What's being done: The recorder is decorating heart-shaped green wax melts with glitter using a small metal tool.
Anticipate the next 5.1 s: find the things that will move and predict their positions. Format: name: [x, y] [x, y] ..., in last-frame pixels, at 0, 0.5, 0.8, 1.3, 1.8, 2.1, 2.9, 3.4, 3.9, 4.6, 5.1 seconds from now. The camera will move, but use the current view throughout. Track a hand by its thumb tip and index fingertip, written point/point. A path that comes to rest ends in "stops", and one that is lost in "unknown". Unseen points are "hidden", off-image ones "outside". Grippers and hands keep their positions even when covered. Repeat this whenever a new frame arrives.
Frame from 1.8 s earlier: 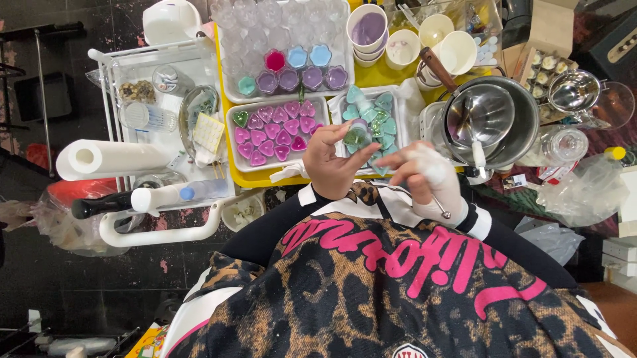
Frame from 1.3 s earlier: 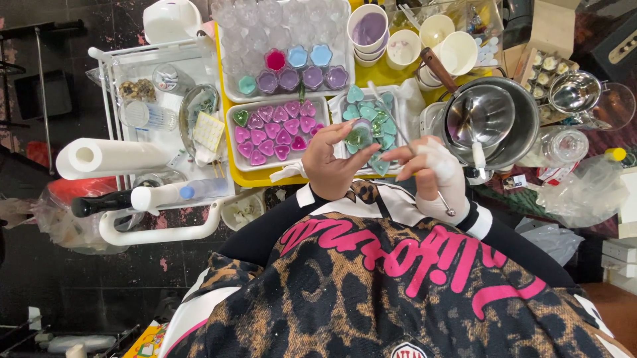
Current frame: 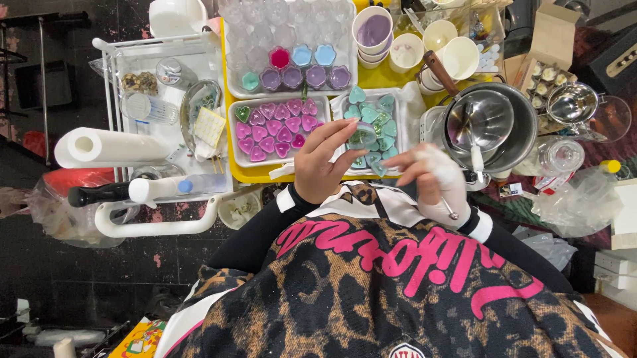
heart-shaped green wax melt in clear cup: [362, 137] [363, 138] [363, 136] [362, 136] [364, 139] [365, 142] [369, 150] [355, 158] [355, 148] stops
thin metal tool with ball end: [408, 161] [397, 160] [404, 162] [410, 156] [414, 152] [410, 160] [413, 154] [426, 153] [413, 174] stops
left hand: [362, 152]/[351, 125] [361, 153]/[354, 124] [357, 152]/[354, 125] [355, 152]/[354, 125] [357, 153]/[360, 128] [358, 155]/[362, 127] [363, 163]/[358, 120] [346, 164]/[353, 117] [335, 145]/[352, 108] [335, 141]/[351, 110] [338, 141]/[351, 108]
right hand: [420, 179]/[403, 182] [398, 178]/[392, 186] [408, 177]/[398, 185] [417, 170]/[404, 179] [416, 170]/[407, 177] [403, 172]/[399, 179] [418, 164]/[401, 174] [444, 177]/[420, 181] [409, 189]/[401, 193] [402, 188]/[399, 194] [406, 184]/[402, 192]

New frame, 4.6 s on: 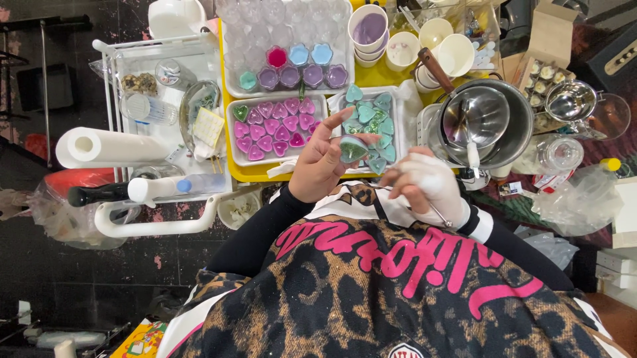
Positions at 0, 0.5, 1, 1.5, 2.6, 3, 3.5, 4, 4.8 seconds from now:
heart-shaped green wax melt in clear cup: [352, 149] [354, 150] [349, 151] [262, 166] [256, 171] [280, 157] [319, 151] [342, 161] [336, 167]
thin metal tool with ball end: [408, 174] [409, 172] [433, 158] [347, 104] [309, 88] [338, 97] [406, 145] [445, 147] [425, 144]
small vial of green glitter: [302, 88] [302, 88] [302, 88] [302, 88] [296, 87] [300, 103] [338, 155] [359, 161] [350, 166]
left hand: [333, 143]/[349, 112] [336, 143]/[349, 110] [331, 144]/[346, 115] [240, 165]/[249, 139] [235, 173]/[243, 148] [257, 156]/[274, 139] [298, 152]/[315, 134] [323, 157]/[343, 142] [317, 158]/[337, 146]
right hand: [400, 189]/[398, 195] [405, 185]/[401, 193] [435, 178]/[407, 176] [322, 113]/[326, 110] [304, 93]/[294, 86] [296, 115]/[300, 98] [349, 168]/[335, 145] [375, 175]/[351, 159] [369, 183]/[345, 172]

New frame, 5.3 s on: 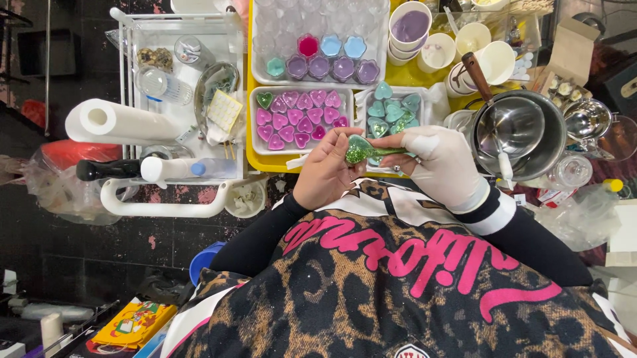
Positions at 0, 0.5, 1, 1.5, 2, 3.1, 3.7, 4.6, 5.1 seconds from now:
heart-shaped green wax melt in clear cup: [358, 150] [350, 150] [337, 147] [316, 144] [292, 149] [301, 145] [299, 143] [330, 143] [355, 151]
thin metal tool with ball end: [430, 156] [423, 153] [420, 148] [401, 107] [364, 82] [365, 74] [365, 76] [470, 55] [486, 170]
small vial of green glitter: [386, 151] [378, 150] [377, 142] [374, 93] [347, 75] [347, 71] [350, 72] [344, 62] [344, 62]
left hand: [339, 136]/[359, 132] [331, 136]/[351, 133] [322, 130]/[346, 133] [300, 126]/[324, 129] [274, 135]/[296, 136] [283, 124]/[309, 133] [281, 122]/[309, 133] [316, 113]/[343, 133] [346, 112]/[373, 148]
right hand: [385, 165]/[377, 144] [390, 160]/[373, 146] [378, 150]/[378, 141] [365, 108]/[375, 94] [348, 92]/[347, 82] [355, 87]/[348, 73] [356, 87]/[347, 72] [455, 69]/[432, 65] [501, 181]/[452, 164]

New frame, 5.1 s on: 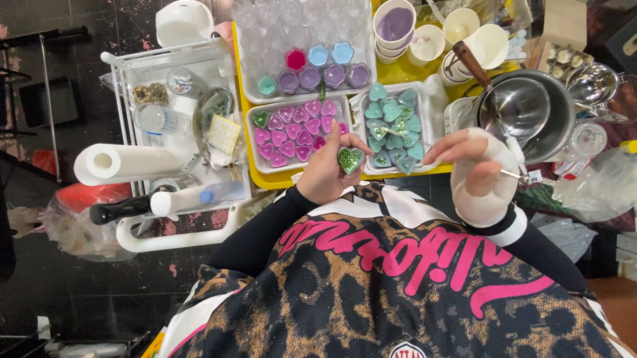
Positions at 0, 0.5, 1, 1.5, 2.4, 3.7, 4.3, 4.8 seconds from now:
heart-shaped green wax melt in clear cup: [349, 159] [358, 151] [363, 148] [368, 150] [376, 143] [363, 141] stops
thin metal tool with ball end: [478, 162] [432, 157] [434, 154] [408, 118] [408, 111] [423, 126] [436, 138] [414, 116]
left hand: [333, 123]/[366, 154] [336, 114]/[372, 144] [340, 111]/[381, 140] [335, 115]/[382, 142] [354, 120]/[382, 126] [334, 114]/[377, 133] stops
right hand: [494, 172]/[444, 160] [453, 173]/[420, 170] [452, 173]/[417, 165] [383, 176]/[376, 128] [371, 157]/[387, 123] [426, 162]/[412, 142] [440, 165]/[410, 162] [384, 159]/[390, 118]

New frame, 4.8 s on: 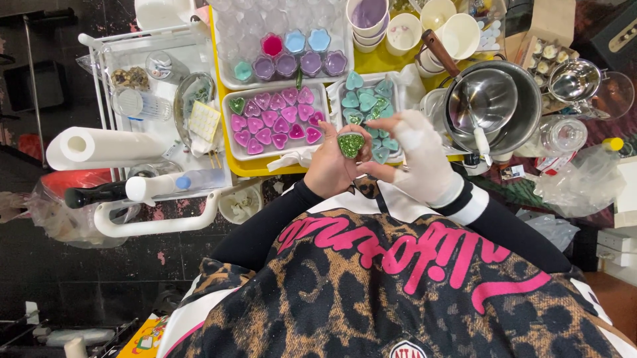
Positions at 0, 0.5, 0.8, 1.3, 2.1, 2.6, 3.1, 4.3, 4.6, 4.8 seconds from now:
heart-shaped green wax melt in clear cup: [350, 144] [357, 141] [352, 143] [326, 140] [348, 143] [366, 126] [367, 117] [374, 120] stops
thin metal tool with ball end: [396, 124] [389, 115] [383, 111] [434, 151] [424, 153] [434, 141] [423, 132] [420, 140] stops
heart-shaped teal wax melt in clear cup: [380, 154] [380, 154] [380, 154] [380, 154] [408, 157] [408, 146] [389, 142] stops
left hand: [320, 120]/[363, 139] [331, 126]/[367, 128] [330, 131]/[363, 124] [307, 133]/[338, 124] [331, 131]/[362, 130] [345, 117]/[377, 108] [339, 114]/[373, 96] [351, 102]/[391, 98] stops
right hand: [365, 167]/[371, 126] [361, 165]/[359, 128] [363, 168]/[355, 119] [434, 161]/[416, 162] [399, 171]/[410, 150] [396, 167]/[405, 131] [372, 164]/[394, 128] [368, 162]/[393, 134] stops

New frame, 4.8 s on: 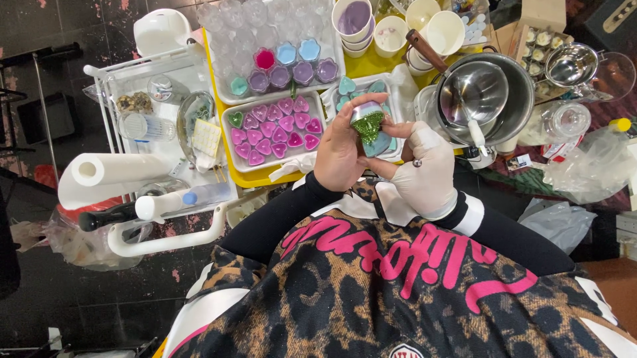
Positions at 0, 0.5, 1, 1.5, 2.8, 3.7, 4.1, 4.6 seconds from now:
heart-shaped green wax melt in clear cup: [367, 120] [370, 120] [376, 112] [386, 108] [388, 115] [393, 117] [387, 111] [362, 90]
thin metal tool with ball end: [413, 134] [414, 132] [413, 122] [418, 118] stops
heart-shaped teal wax melt in clear cup: [375, 143] [376, 142] [380, 132] [384, 126] stops
left hand: [342, 104]/[380, 97] [343, 110]/[381, 98] [355, 99]/[387, 92] [369, 96]/[398, 94] [376, 108]/[399, 104] [383, 114]/[405, 106] [374, 101]/[401, 97] [340, 80]/[374, 68]
right hand: [365, 161]/[388, 130] [363, 158]/[386, 132] [365, 146]/[392, 123] [373, 139]/[399, 119] [371, 138]/[397, 121] [374, 138]/[401, 122] [371, 138]/[398, 119] [372, 145]/[396, 122]

